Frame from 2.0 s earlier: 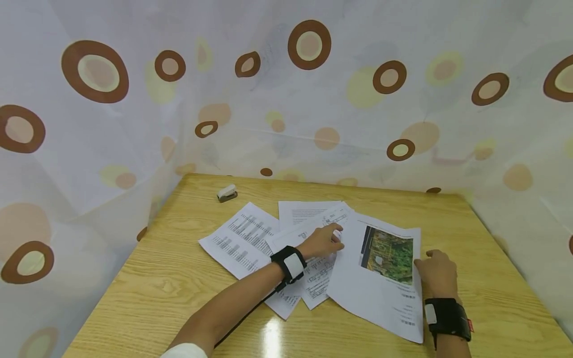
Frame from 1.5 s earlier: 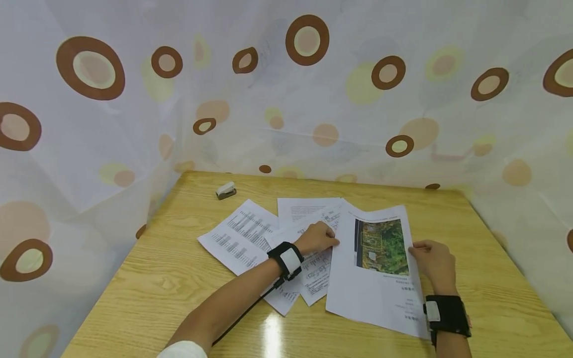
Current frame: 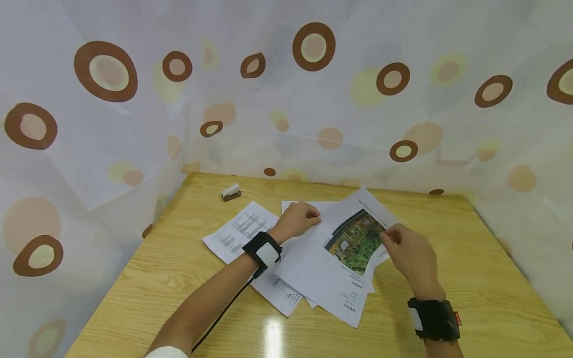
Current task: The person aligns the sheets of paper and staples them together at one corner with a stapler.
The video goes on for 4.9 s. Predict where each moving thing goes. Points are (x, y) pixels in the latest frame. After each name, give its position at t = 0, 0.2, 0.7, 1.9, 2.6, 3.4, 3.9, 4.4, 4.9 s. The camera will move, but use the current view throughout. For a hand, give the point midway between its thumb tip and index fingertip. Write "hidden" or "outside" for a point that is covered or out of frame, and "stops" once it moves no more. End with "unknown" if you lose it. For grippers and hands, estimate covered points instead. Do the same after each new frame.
paper sheet with color photo: (340, 255) (338, 268) (334, 272) (341, 232) (328, 251) (329, 276) (334, 292) (334, 302) (334, 297)
left hand: (327, 218) (336, 227) (331, 231) (295, 212) (295, 203) (301, 223) (305, 236) (305, 244) (297, 233)
right hand: (383, 235) (350, 225) (344, 230) (386, 219) (370, 258) (375, 284) (376, 299) (378, 309) (387, 278)

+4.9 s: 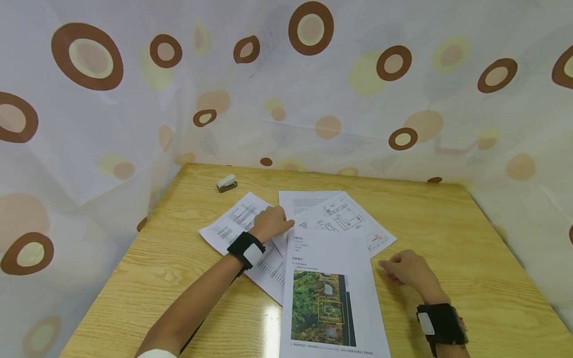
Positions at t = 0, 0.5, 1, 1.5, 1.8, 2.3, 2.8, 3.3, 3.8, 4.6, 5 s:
paper sheet with technical drawing: (341, 222) (341, 222) (341, 222) (343, 221) (343, 220) (342, 217) (340, 207) (342, 204) (345, 192) (352, 176) (358, 165)
left hand: (295, 225) (310, 215) (321, 213) (322, 204) (322, 204) (320, 199) (318, 191) (316, 193) (315, 182) (320, 167) (323, 164)
right hand: (385, 268) (390, 238) (395, 226) (394, 224) (396, 223) (397, 225) (378, 229) (380, 222) (383, 205) (396, 185) (401, 179)

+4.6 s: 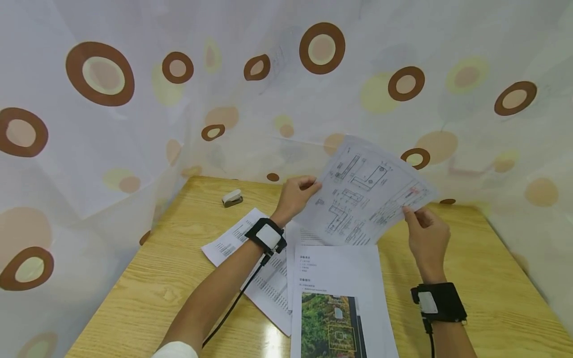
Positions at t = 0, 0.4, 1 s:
paper sheet with technical drawing: (362, 196) (368, 185) (366, 201)
left hand: (328, 184) (331, 181) (324, 196)
right hand: (408, 206) (414, 201) (420, 202)

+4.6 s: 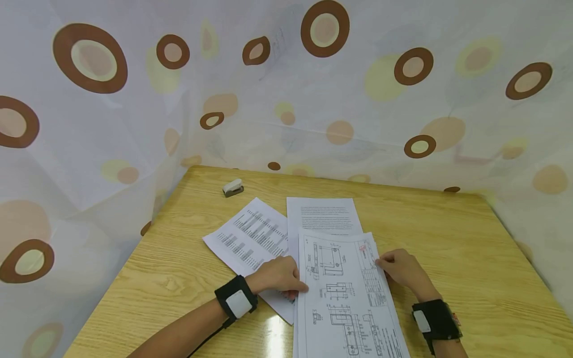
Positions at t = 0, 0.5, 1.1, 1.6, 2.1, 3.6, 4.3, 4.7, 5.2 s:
paper sheet with text paragraphs: (323, 219) (323, 219) (323, 219) (323, 219) (323, 219) (332, 209) (332, 208) (336, 206) (339, 200)
left hand: (307, 288) (305, 290) (303, 250) (300, 219) (300, 214) (304, 212) (302, 218) (303, 209) (306, 196)
right hand: (379, 261) (382, 268) (388, 256) (377, 236) (370, 227) (364, 224) (366, 218) (370, 211) (376, 200)

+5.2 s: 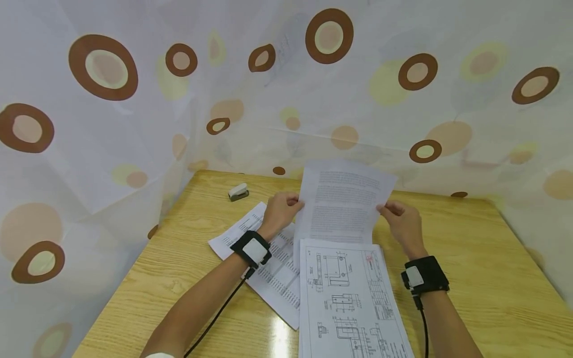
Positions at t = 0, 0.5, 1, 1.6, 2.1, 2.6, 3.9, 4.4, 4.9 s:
paper sheet with text paragraphs: (342, 207) (345, 199) (350, 187) (354, 188) (356, 204) (355, 230) (354, 278) (354, 285) (352, 287)
left hand: (311, 200) (311, 193) (313, 187) (315, 185) (318, 191) (319, 209) (318, 249) (317, 258) (316, 259)
right hand: (381, 204) (386, 198) (391, 192) (401, 192) (406, 197) (402, 212) (390, 252) (387, 257) (386, 259)

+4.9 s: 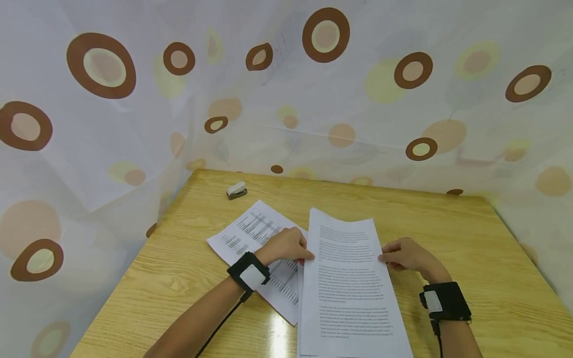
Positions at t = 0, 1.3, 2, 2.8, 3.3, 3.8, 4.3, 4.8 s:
paper sheet with text paragraphs: (349, 283) (346, 289) (336, 290) stops
paper sheet with printed tables: (277, 270) (277, 270) (277, 270) (277, 270) (277, 270) (258, 261) (258, 253) (257, 249)
left hand: (314, 257) (306, 257) (269, 245) (234, 237) (229, 232) (226, 229) (228, 220) (228, 213)
right hand: (383, 255) (379, 248) (339, 228) (299, 216) (294, 219) (294, 219) (294, 216) (297, 213)

